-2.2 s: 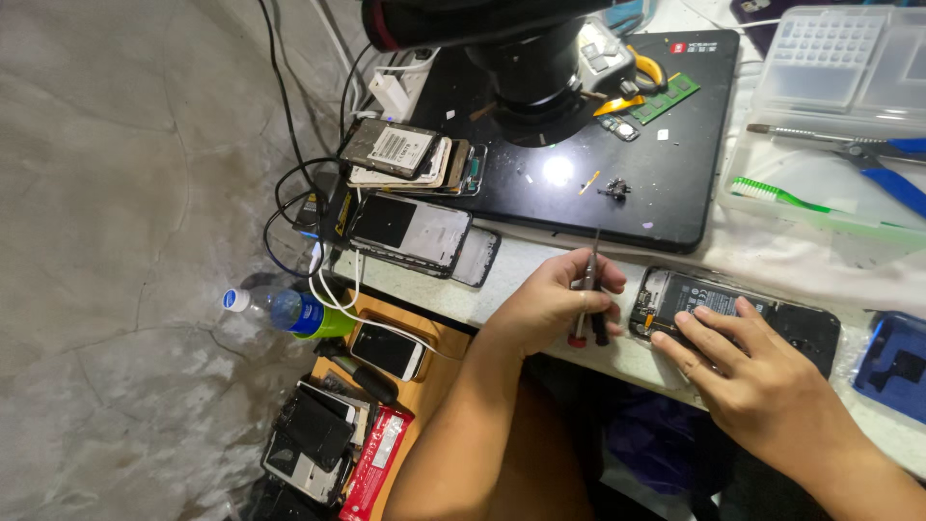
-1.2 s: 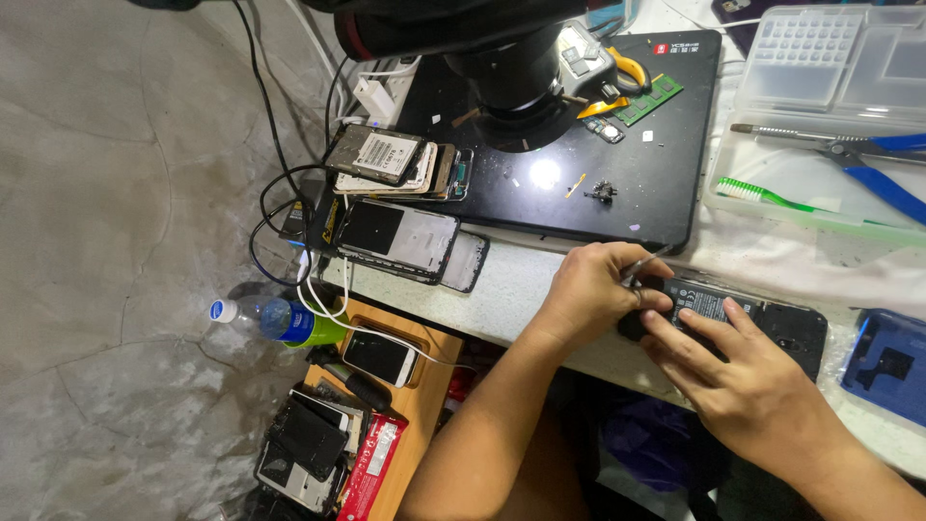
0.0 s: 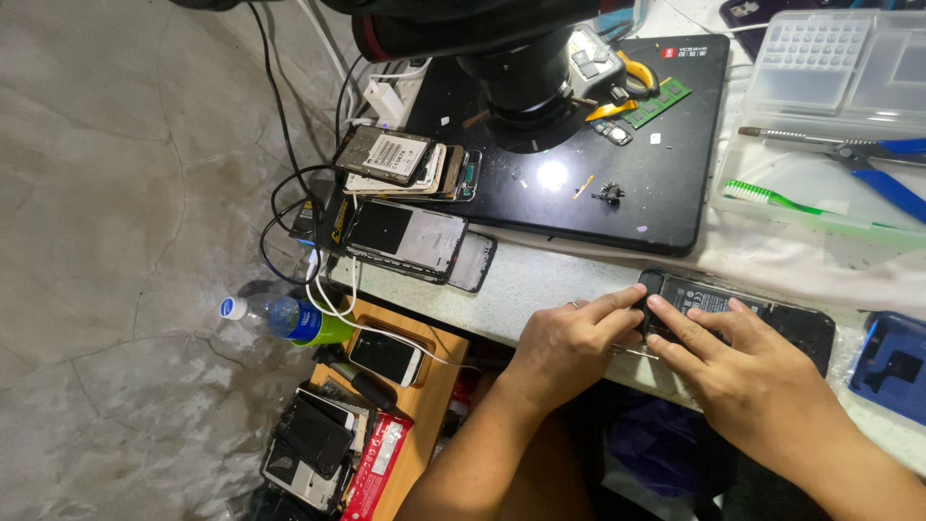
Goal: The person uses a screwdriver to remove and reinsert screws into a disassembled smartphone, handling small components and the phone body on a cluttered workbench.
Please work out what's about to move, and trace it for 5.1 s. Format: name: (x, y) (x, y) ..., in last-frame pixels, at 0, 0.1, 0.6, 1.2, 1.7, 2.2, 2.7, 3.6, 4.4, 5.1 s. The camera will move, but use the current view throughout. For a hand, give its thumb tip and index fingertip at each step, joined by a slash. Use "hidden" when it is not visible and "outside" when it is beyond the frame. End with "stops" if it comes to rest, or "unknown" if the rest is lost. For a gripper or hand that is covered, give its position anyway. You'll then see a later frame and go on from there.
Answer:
red-capped precision screwdriver: (618, 347) (617, 346) (628, 334) (615, 315) (614, 311) (525, 296) (553, 285) (531, 246) (903, 204) (882, 202)
left hand: (630, 331)/(633, 318) (632, 334)/(632, 320) (639, 329)/(643, 319) (642, 328)/(636, 300) (633, 326)/(629, 315) (565, 292)/(570, 285) (547, 305)/(553, 267) (497, 212)/(494, 177) (923, 222)/outside (904, 201)/(908, 153)
right hand: (699, 373)/(658, 335) (707, 377)/(657, 334) (697, 377)/(660, 342) (692, 374)/(655, 338) (699, 375)/(656, 340) (696, 374)/(642, 328) (685, 363)/(647, 319) (639, 360)/(636, 336) (635, 366)/(629, 324) (639, 369)/(634, 325)

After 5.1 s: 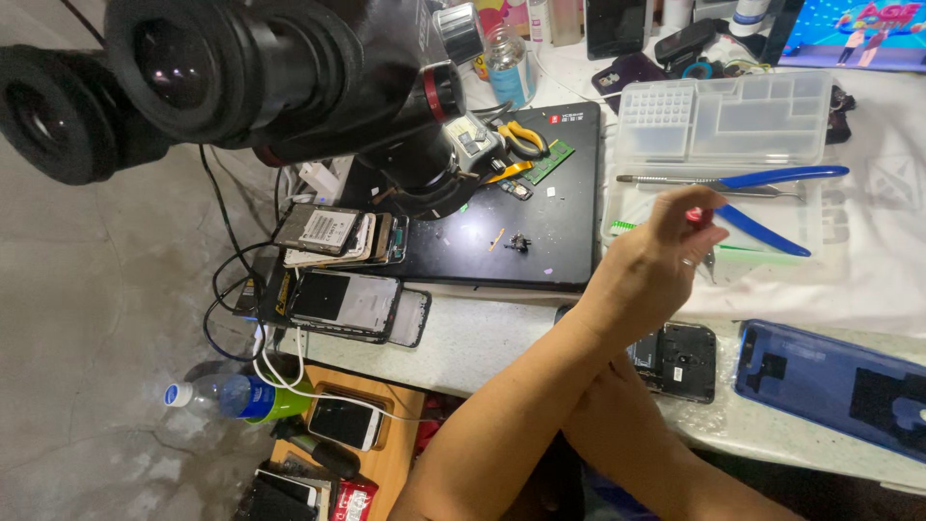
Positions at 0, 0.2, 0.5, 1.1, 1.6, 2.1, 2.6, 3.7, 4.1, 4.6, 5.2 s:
red-capped precision screwdriver: (703, 239) (618, 250) (484, 303) (495, 318) (492, 330) (493, 332) (498, 331) (488, 334) (503, 329) (514, 333) (527, 336)
left hand: (719, 236)/(709, 201) (607, 235)/(588, 204) (464, 286)/(442, 272) (477, 296)/(457, 287) (483, 317)/(452, 299) (483, 319)/(453, 303) (487, 320)/(458, 305) (500, 333)/(449, 309) (519, 328)/(480, 297) (534, 331)/(505, 301) (541, 337)/(520, 305)
right hand: (558, 402)/(548, 361) (557, 394)/(554, 366) (564, 363)/(570, 337) (561, 362)/(557, 342) (568, 356)/(571, 342) (567, 357)/(570, 344) (566, 358)/(571, 345) (566, 362)/(569, 342) (566, 366)/(584, 328) stops

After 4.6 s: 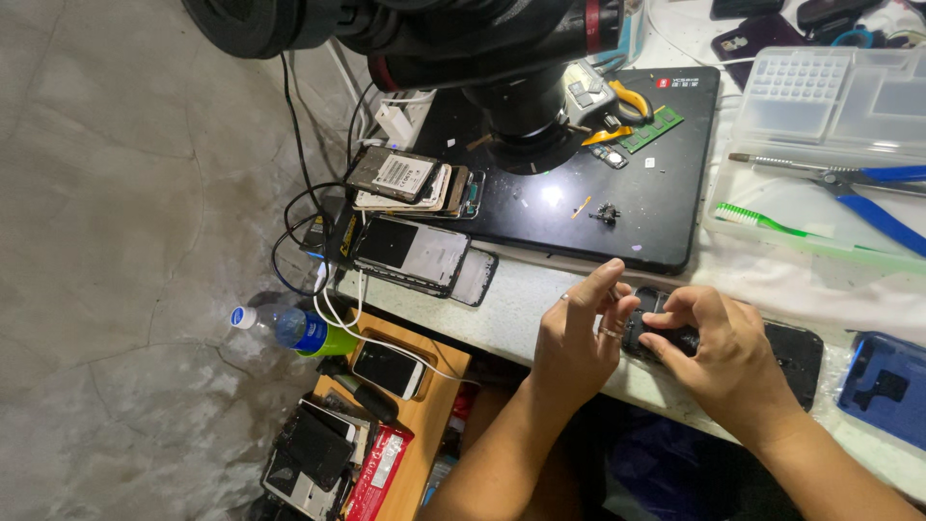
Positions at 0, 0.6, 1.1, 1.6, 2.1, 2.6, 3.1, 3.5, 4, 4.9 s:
red-capped precision screwdriver: (613, 297) (630, 300) hidden hidden hidden hidden hidden hidden (585, 238) (603, 208)
left hand: (634, 297)/(611, 262) (643, 304)/(631, 266) (670, 306)/(649, 272) (647, 303)/(654, 283) (635, 287)/(640, 264) (646, 297)/(650, 270) (636, 311)/(655, 280) (629, 304)/(641, 274) (598, 232)/(591, 229) (611, 214)/(598, 207)
right hand: (649, 339)/(677, 306) (650, 340)/(672, 307) (647, 346)/(666, 306) (644, 342)/(662, 304) (639, 346)/(658, 313) stops

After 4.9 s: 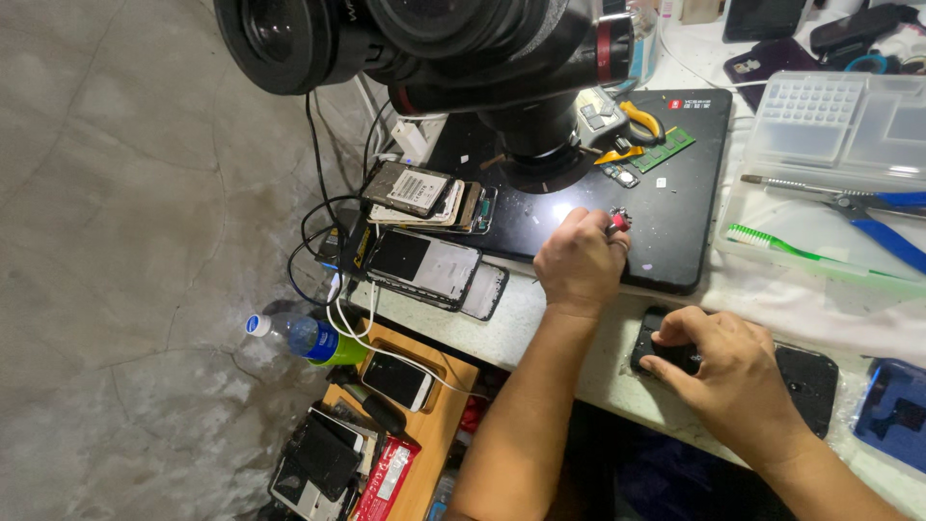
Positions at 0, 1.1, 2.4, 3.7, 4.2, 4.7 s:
red-capped precision screwdriver: (615, 227) (611, 250) (624, 234) hidden hidden (648, 315)
small magnet with a cluster of screws: (622, 219) (674, 253) (641, 230) (635, 234) stops
left hand: (624, 233)/(610, 226) (663, 261)/(664, 245) (628, 235)/(632, 227) (654, 320)/(654, 299) (667, 329)/(668, 307) (643, 316)/(622, 269)
right hand: (642, 362)/(665, 336) (698, 281)/(700, 268) (735, 265)/(723, 261) (713, 348)/(702, 346) (710, 347)/(699, 345) (702, 337)/(691, 336)

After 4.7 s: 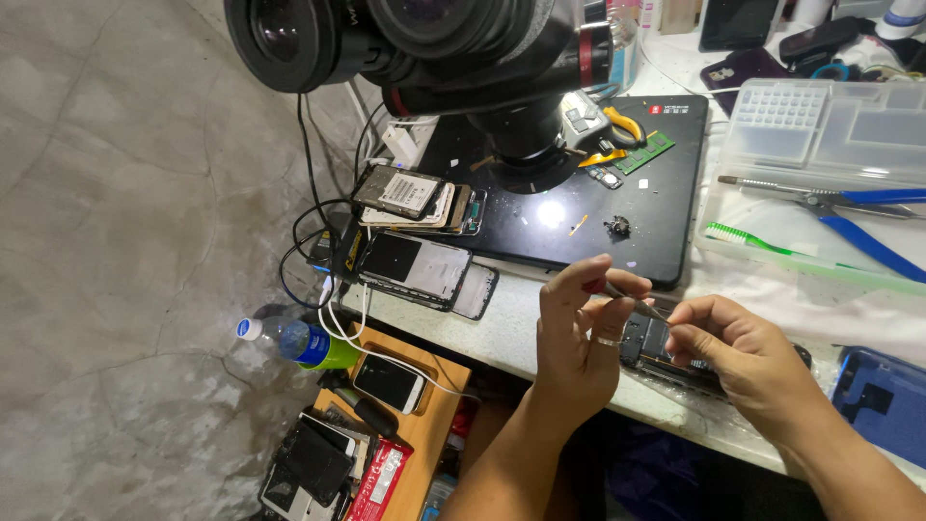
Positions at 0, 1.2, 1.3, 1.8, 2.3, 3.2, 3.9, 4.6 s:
red-capped precision screwdriver: (629, 300) (601, 300) (604, 299) hidden hidden hidden hidden hidden
left hand: (625, 302)/(604, 257) (614, 299)/(607, 269) (615, 300)/(608, 269) (648, 315)/(645, 283) (648, 288)/(656, 268) (658, 313)/(655, 283) (633, 290)/(638, 267) (639, 311)/(648, 281)
right hand: (682, 327)/(673, 326) (640, 410)/(632, 355) (641, 411)/(633, 357) (643, 414)/(638, 353) (642, 411)/(636, 355) (643, 410)/(639, 350) (641, 407)/(640, 357) (648, 398)/(652, 354)

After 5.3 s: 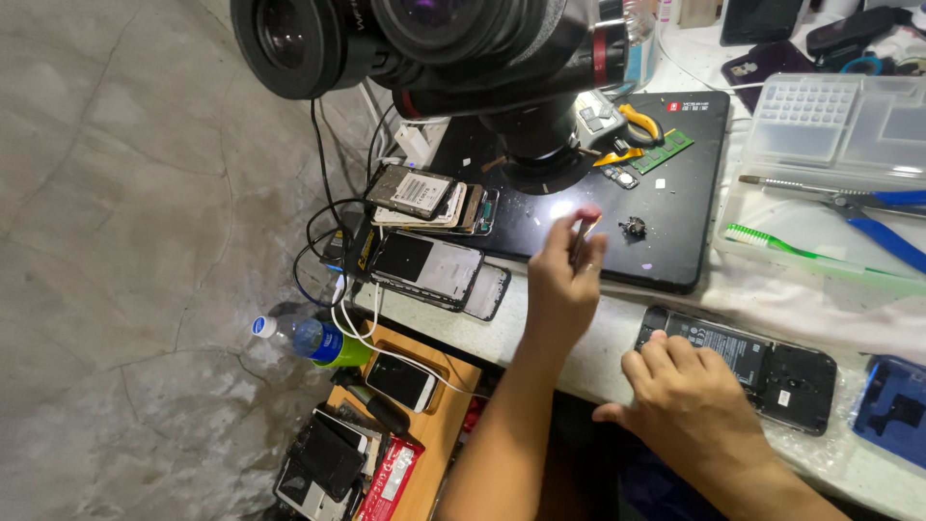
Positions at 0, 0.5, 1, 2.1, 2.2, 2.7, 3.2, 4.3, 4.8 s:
red-capped precision screwdriver: (583, 240) (621, 229) (649, 260) (652, 245) (633, 237) (636, 234) (733, 258) (823, 284) (644, 263)
small magnet with a cluster of screws: (634, 229) (645, 236) (698, 269) (689, 262) (687, 260) (661, 244) (635, 229) stops
left hand: (600, 243)/(593, 223) (644, 240)/(627, 226) (688, 277)/(685, 247) (676, 253)/(658, 259) (665, 242)/(660, 245) (658, 249)/(650, 245) (726, 287)/(719, 269) (815, 291)/(819, 282) (664, 269)/(671, 260)
right hand: (606, 419)/(641, 361) (709, 312)/(706, 303) (719, 266)/(701, 267) (716, 259)/(699, 259) (714, 259)/(698, 259) (730, 241)/(713, 242) (869, 282)/(863, 275) (873, 307)/(864, 296) (876, 300)/(875, 296)

